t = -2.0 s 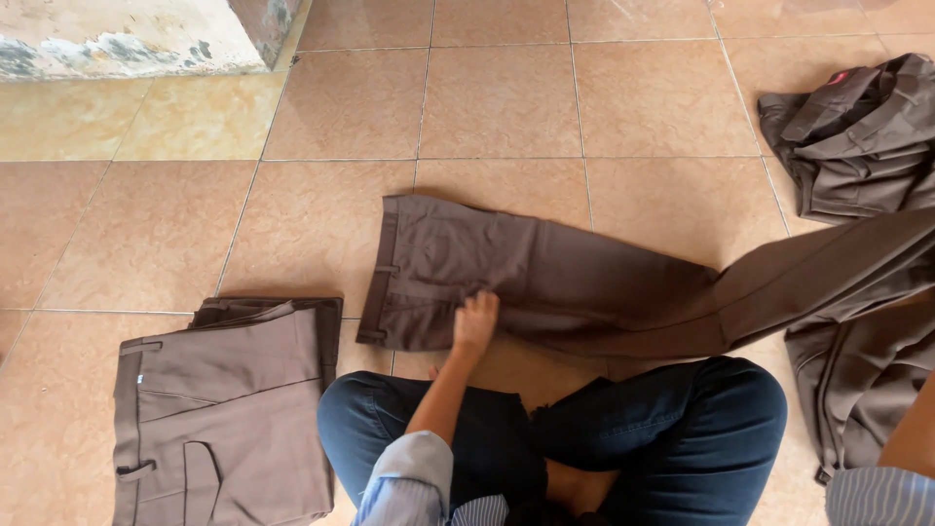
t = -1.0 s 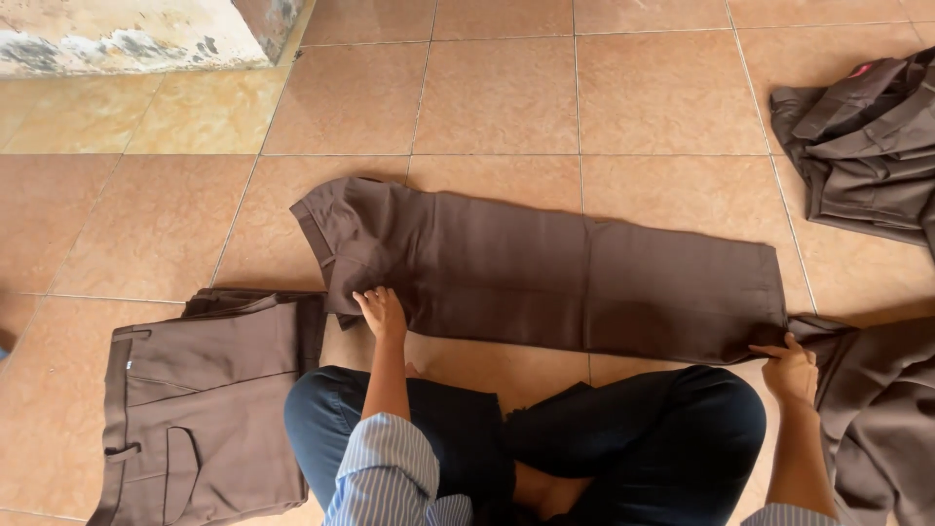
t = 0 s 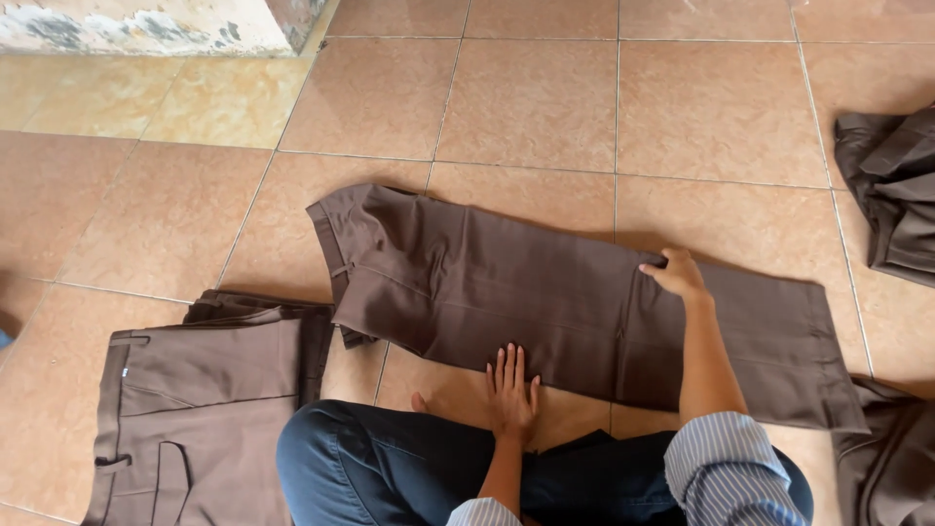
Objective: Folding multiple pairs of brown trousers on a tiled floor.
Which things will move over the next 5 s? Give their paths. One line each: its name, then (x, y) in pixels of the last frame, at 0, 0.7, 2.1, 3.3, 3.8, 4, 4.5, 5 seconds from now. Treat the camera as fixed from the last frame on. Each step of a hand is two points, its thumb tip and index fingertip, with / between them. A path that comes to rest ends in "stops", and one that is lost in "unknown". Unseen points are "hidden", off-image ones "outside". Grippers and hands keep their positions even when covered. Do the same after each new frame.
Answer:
brown trousers: (577, 307) (548, 298) (619, 334) (624, 334) (633, 334) (631, 345) (634, 343) (643, 338)
left hand: (537, 377)/(518, 349) (550, 385)/(520, 351) (385, 342)/(385, 388) (505, 348)/(456, 311) (459, 330)/(447, 312) (440, 325)/(428, 315) (423, 313)/(416, 318) (465, 326)/(460, 316)
right hand: (644, 270)/(664, 258) (702, 290)/(768, 289) (894, 373)/(913, 385) outside/(913, 338) (894, 387)/(923, 388) unknown

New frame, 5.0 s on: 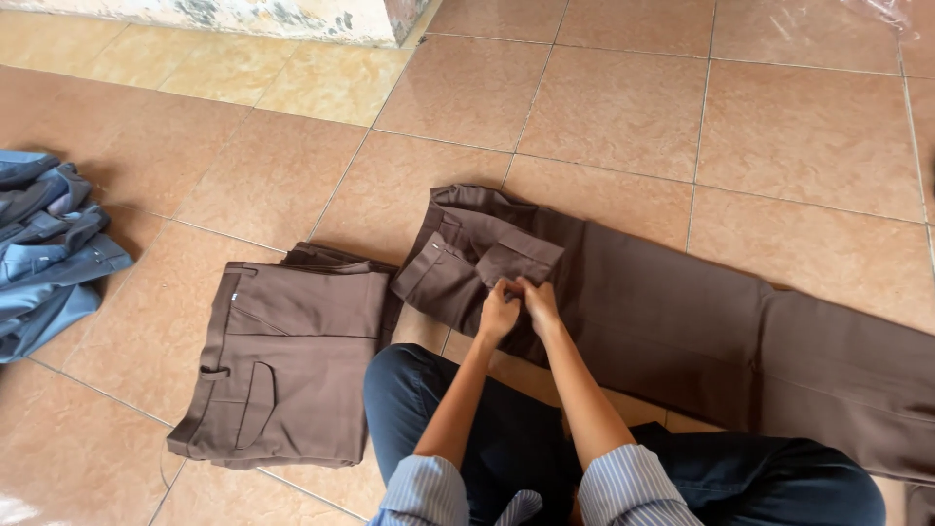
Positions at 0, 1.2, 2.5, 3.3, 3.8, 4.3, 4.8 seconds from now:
brown trousers: (687, 329) (700, 336) (687, 331) (688, 325) (603, 300) (587, 298) (584, 301)
left hand: (515, 297)/(512, 288) (472, 234)/(458, 233) (442, 291)/(419, 321) (671, 397)/(652, 342) (672, 276)/(680, 273) (623, 300)/(609, 279) (607, 333)/(590, 319)
right hand: (518, 274)/(532, 280) (559, 333)/(548, 287) outside outside (737, 346)/(716, 306) (702, 345)/(711, 341) (772, 356)/(798, 365)

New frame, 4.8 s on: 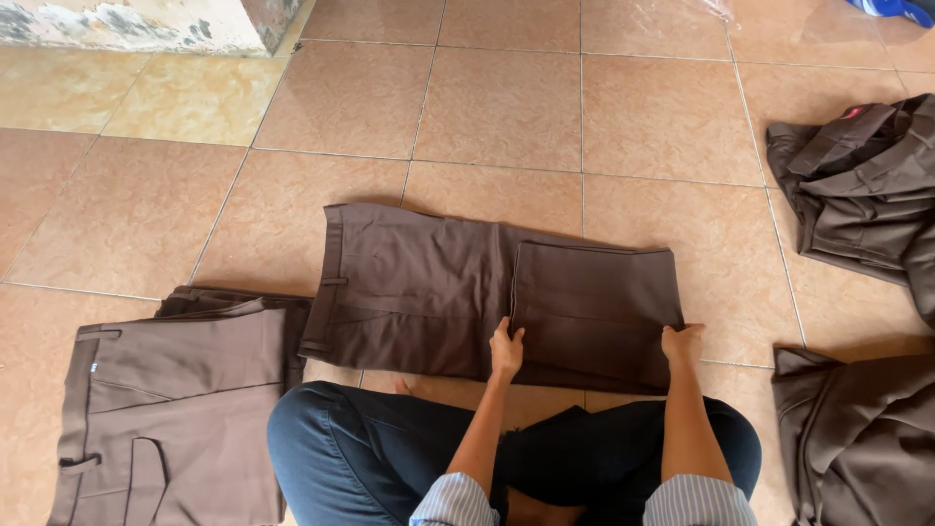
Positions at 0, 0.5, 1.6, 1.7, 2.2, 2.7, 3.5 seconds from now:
brown trousers: (500, 300) (501, 302) (481, 297) (479, 298) (507, 305) (513, 304) (537, 310)
left hand: (522, 328)/(505, 317) (545, 352)/(528, 319) (421, 266)/(412, 259) (406, 277)/(394, 276) (440, 296)/(429, 281) (438, 276)/(428, 260) (467, 296)/(450, 289)
right hand: (665, 325)/(686, 329) (679, 313)/(686, 318) (497, 300)/(506, 283) (529, 306)/(554, 290) (577, 299)/(586, 286) (620, 312)/(612, 308) (597, 320)/(620, 313)

